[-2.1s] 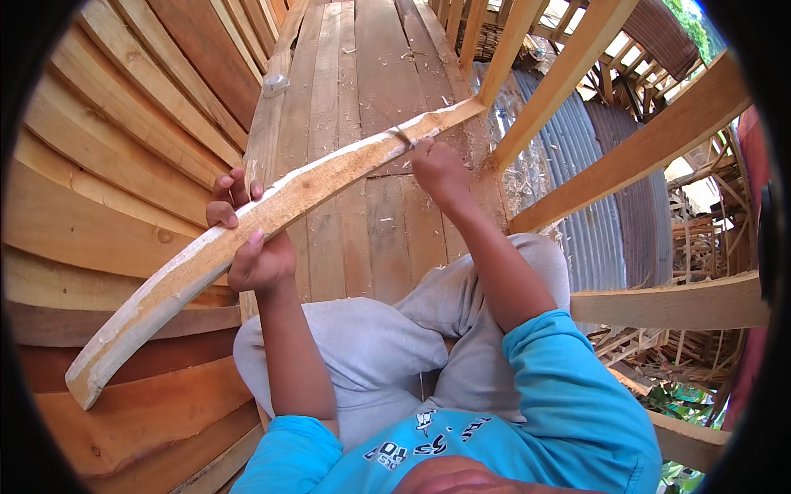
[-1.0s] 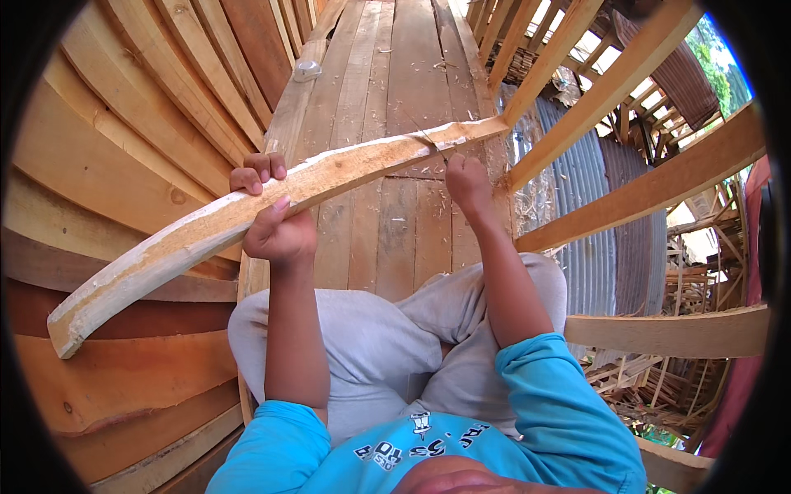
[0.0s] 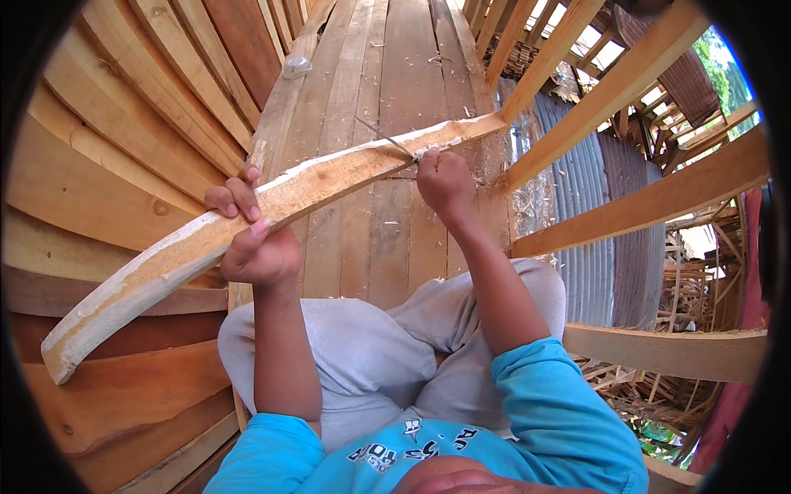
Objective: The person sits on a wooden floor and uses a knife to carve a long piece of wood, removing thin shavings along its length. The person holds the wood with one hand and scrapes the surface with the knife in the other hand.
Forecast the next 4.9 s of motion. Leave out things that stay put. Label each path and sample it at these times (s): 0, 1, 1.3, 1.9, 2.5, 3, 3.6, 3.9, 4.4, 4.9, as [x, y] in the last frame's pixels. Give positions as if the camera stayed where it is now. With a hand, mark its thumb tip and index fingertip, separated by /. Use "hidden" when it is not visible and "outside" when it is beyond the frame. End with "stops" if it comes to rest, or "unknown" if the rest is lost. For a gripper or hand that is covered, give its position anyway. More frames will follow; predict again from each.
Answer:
long wooden stick: [294, 191] [280, 200] [291, 195] [291, 195] [288, 195] [295, 192] [287, 193] [290, 192] [290, 192] [282, 197]
carving knife: [402, 149] [402, 149] [412, 152] [384, 162] [412, 151] [406, 148] [402, 149] [390, 166] [396, 152] [397, 159]
left hand: [261, 230]/[228, 208] [260, 234]/[218, 157] [261, 235]/[223, 157] [258, 234]/[228, 202] [256, 226]/[223, 145] [254, 225]/[221, 146] [257, 231]/[231, 199] [256, 231]/[224, 142] stops
right hand: [429, 149]/[429, 176] [432, 155]/[428, 178] [436, 154]/[432, 175] [421, 158]/[421, 181] [436, 156]/[432, 179] [429, 158]/[427, 182] [432, 151]/[429, 176] [418, 164]/[416, 190] [435, 154]/[431, 177] [447, 152]/[444, 175]

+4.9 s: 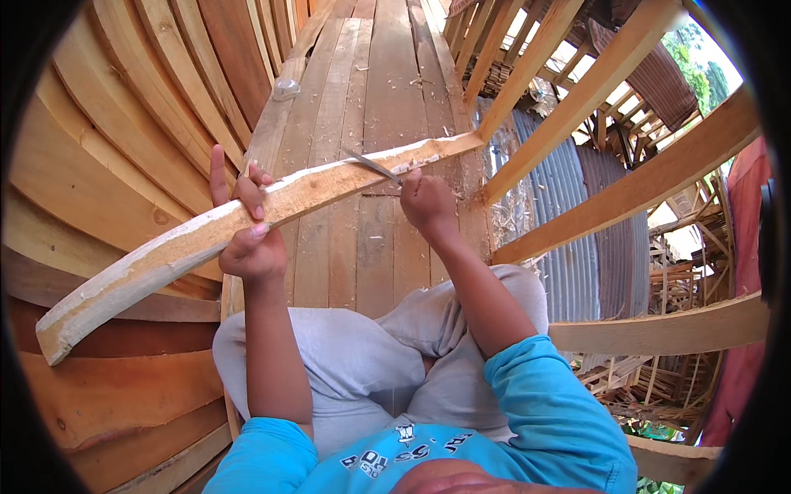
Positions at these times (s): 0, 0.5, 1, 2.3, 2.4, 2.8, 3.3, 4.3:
long wooden stick: [284, 200] [283, 198] [292, 195] [299, 194] [296, 194] [290, 195] [273, 204] [291, 192]
carving knife: [387, 173] [395, 170] [429, 155] [422, 159] [422, 159] [408, 162] [369, 170] [455, 153]
left hand: [266, 232]/[232, 144] [264, 236]/[236, 176] [266, 227]/[241, 198] [263, 229]/[240, 202] [263, 229]/[239, 201] [259, 231]/[237, 206] [256, 234]/[224, 166] [265, 222]/[243, 161]
right hand: [434, 166]/[431, 188] [423, 169]/[422, 190] [439, 161]/[435, 182] [439, 164]/[433, 183] [432, 167]/[426, 188] [424, 168]/[419, 191] [408, 170]/[407, 195] [463, 164]/[456, 184]

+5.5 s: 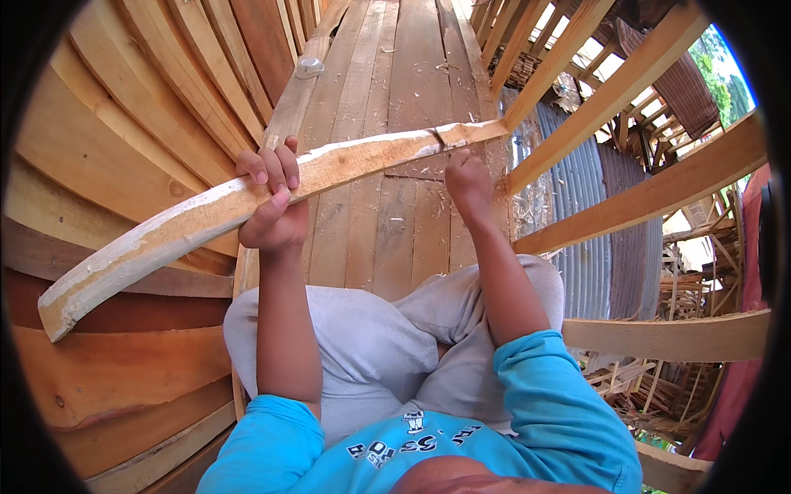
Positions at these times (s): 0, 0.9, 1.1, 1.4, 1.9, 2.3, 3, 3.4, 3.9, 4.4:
long wooden stick: [300, 174] [319, 166] [315, 169] [319, 168] [326, 166] [329, 165] [324, 165] [320, 167] [316, 168] [323, 166]
carving knife: [441, 142] [441, 138] [438, 140] [435, 140] [418, 143] [440, 139] stops
left hand: [281, 197]/[257, 177] [309, 196]/[289, 162] [314, 195]/[295, 168] [306, 196]/[292, 159] [234, 226]/[215, 191] [188, 240]/[166, 215] [154, 207]/[168, 222] [174, 179]/[161, 191] [162, 184]/[166, 205] [175, 192]/[183, 175]

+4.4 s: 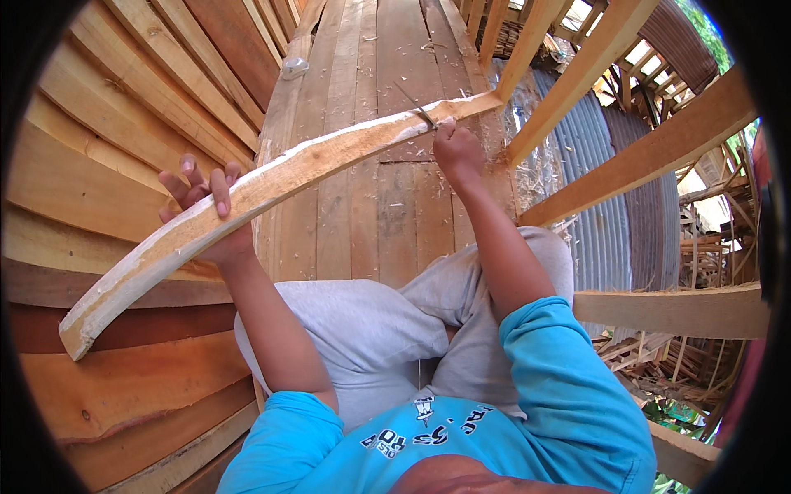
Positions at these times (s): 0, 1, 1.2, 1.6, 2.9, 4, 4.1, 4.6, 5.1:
carving knife: [425, 117] [427, 119] [409, 123] [427, 118] [417, 120] [418, 121] [425, 120] [412, 124] [432, 120]
left hand: [165, 213]/[169, 198] [148, 214]/[162, 235] [162, 214]/[182, 234] [155, 210]/[176, 238] [189, 183]/[195, 162] [148, 212]/[142, 210] [146, 211]/[147, 208] [157, 202]/[158, 210] [199, 172]/[225, 180]

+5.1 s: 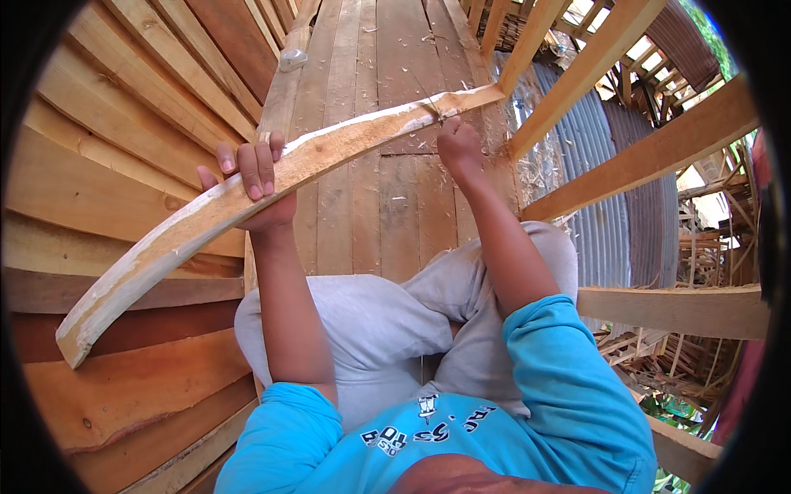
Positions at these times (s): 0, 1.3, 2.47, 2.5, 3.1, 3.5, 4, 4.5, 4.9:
left hand: [199, 165]/[226, 173] [164, 180]/[184, 203] [262, 130]/[284, 133] [262, 131]/[284, 134] [205, 157]/[211, 153] [232, 145]/[244, 151] [273, 124]/[301, 115] [270, 129]/[314, 117] [270, 129]/[313, 113]

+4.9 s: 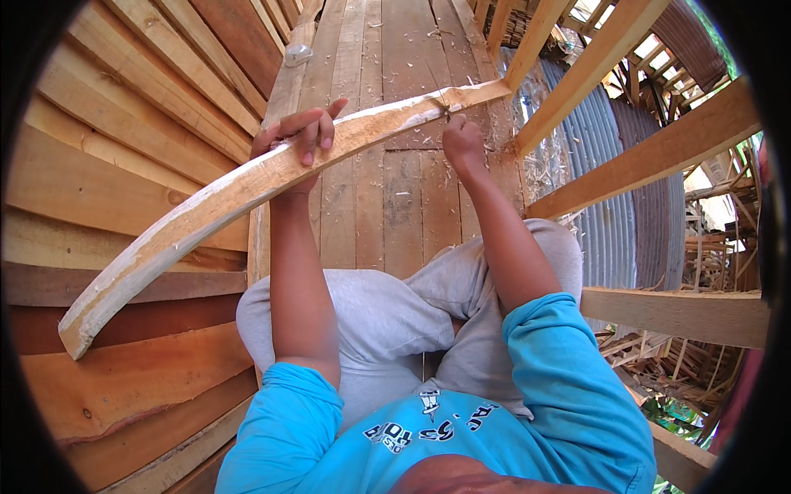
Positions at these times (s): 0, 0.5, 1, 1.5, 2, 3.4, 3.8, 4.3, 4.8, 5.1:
long wooden stick: [304, 153] [300, 153] [317, 150] [314, 150] [311, 151] [331, 148] [323, 148] [319, 146] [321, 150] [311, 156]
carving knife: [444, 109] [440, 107] [439, 107] [430, 103] stops
left hand: [271, 124]/[313, 107] [276, 120]/[331, 93] [285, 124]/[339, 93] [281, 119]/[329, 88] [275, 128]/[281, 167] [291, 122]/[305, 161] [164, 189]/[185, 221] [155, 201]/[185, 229] [210, 155]/[237, 207] [212, 155]/[239, 204]

